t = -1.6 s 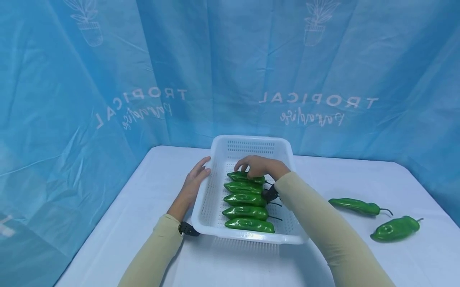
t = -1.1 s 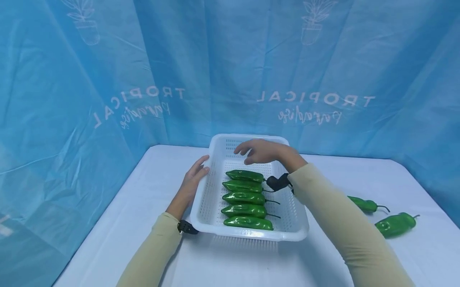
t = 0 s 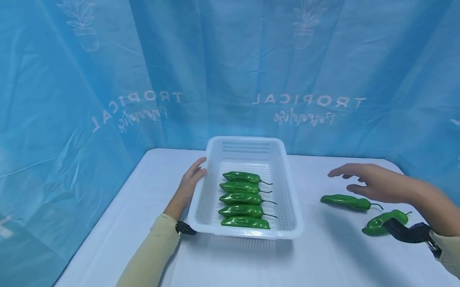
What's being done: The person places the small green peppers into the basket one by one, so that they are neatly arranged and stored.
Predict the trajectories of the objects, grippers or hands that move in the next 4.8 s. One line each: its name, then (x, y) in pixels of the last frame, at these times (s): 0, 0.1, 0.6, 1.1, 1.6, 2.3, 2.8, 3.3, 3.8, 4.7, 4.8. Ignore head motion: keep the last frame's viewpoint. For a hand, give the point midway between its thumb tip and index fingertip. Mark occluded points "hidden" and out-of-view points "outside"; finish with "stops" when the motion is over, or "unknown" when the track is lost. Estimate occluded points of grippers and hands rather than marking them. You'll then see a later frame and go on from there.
green pepper: (385, 222) (385, 222) (385, 222) (384, 224) (383, 225) (376, 223) (375, 221) (376, 223) (374, 220) (379, 224) (380, 225)
right hand: (337, 184) (349, 193) (385, 219) (387, 227) (386, 227) (382, 227) (380, 225) (379, 226) (375, 218) (375, 224) (376, 224)

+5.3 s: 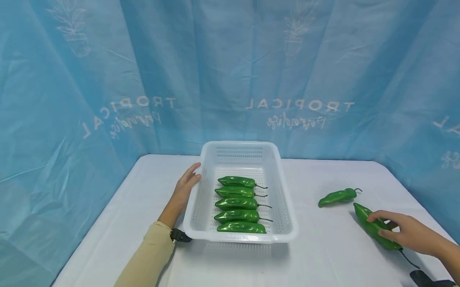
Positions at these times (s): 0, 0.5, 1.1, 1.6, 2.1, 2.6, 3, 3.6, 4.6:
green pepper: (377, 227) (385, 232) (381, 210) (370, 187) (341, 180) (310, 173) (288, 169) (258, 166) (242, 166)
right hand: (372, 228) (382, 234) (380, 215) (368, 192) (340, 186) (310, 177) (289, 173) (259, 168) (242, 165)

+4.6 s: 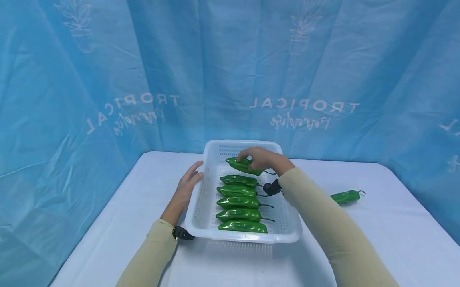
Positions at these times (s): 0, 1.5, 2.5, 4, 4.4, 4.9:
right hand: (244, 164) (242, 171) (250, 154) (351, 200) (344, 196) (340, 201)

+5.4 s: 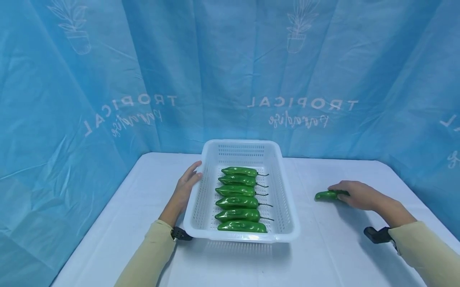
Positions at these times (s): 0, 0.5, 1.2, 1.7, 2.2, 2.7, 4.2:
green pepper: (333, 195) (339, 198) (342, 200) (343, 198) (341, 183) (336, 173) (260, 149)
right hand: (335, 195) (335, 191) (336, 198) (338, 198) (338, 184) (332, 174) (262, 151)

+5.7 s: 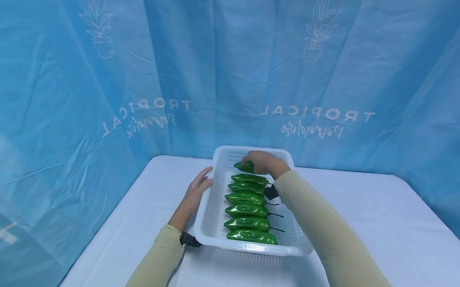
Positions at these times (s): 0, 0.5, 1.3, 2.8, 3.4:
right hand: (251, 167) (251, 168) (249, 169) (312, 196) (307, 192)

